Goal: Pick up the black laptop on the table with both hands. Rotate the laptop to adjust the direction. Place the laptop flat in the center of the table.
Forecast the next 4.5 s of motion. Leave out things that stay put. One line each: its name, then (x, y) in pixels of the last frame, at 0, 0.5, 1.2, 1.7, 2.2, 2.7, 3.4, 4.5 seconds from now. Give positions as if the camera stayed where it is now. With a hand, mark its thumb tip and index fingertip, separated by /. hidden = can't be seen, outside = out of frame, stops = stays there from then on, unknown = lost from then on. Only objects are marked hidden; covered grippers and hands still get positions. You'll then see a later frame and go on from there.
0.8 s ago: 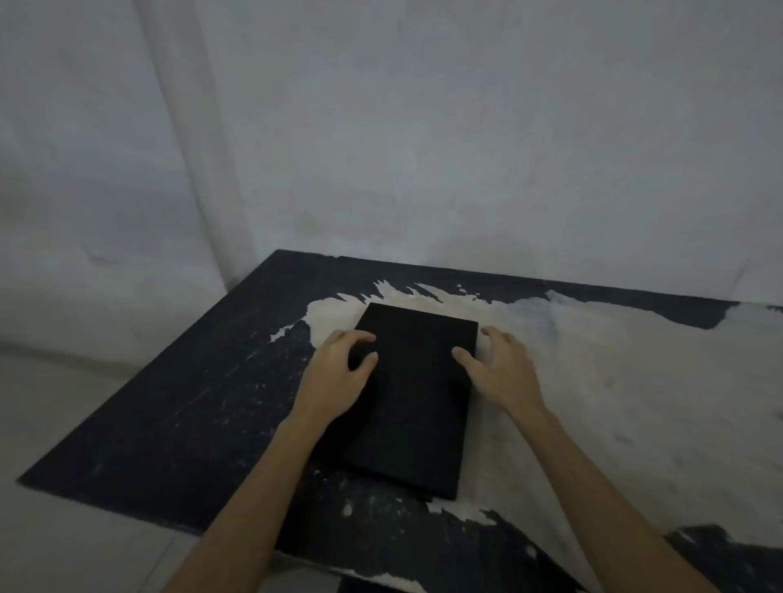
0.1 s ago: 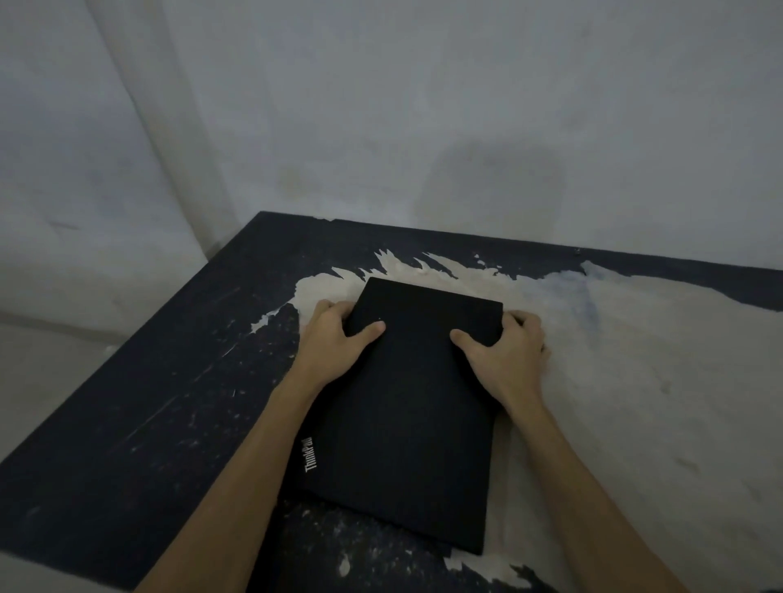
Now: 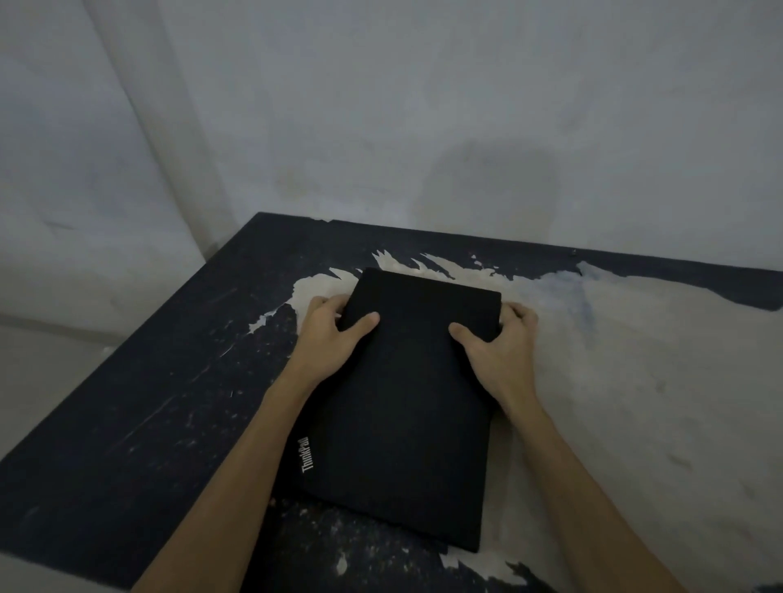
black ThinkPad laptop: (404, 396) (425, 372) (527, 397) (566, 370) (560, 286) (568, 310) (555, 296) (567, 306)
left hand: (374, 315)/(365, 301) (370, 278)/(365, 250) (489, 208)/(475, 258) (477, 188)/(479, 233) (413, 211)/(435, 235) (461, 257)/(471, 265) (477, 257)/(474, 262) (502, 362)/(489, 317)
right hand: (451, 322)/(490, 308) (482, 265)/(498, 234) (530, 232)/(521, 189) (563, 215)/(559, 246) (684, 242)/(710, 202) (666, 295)/(663, 279) (637, 291)/(634, 302) (619, 366)/(645, 334)

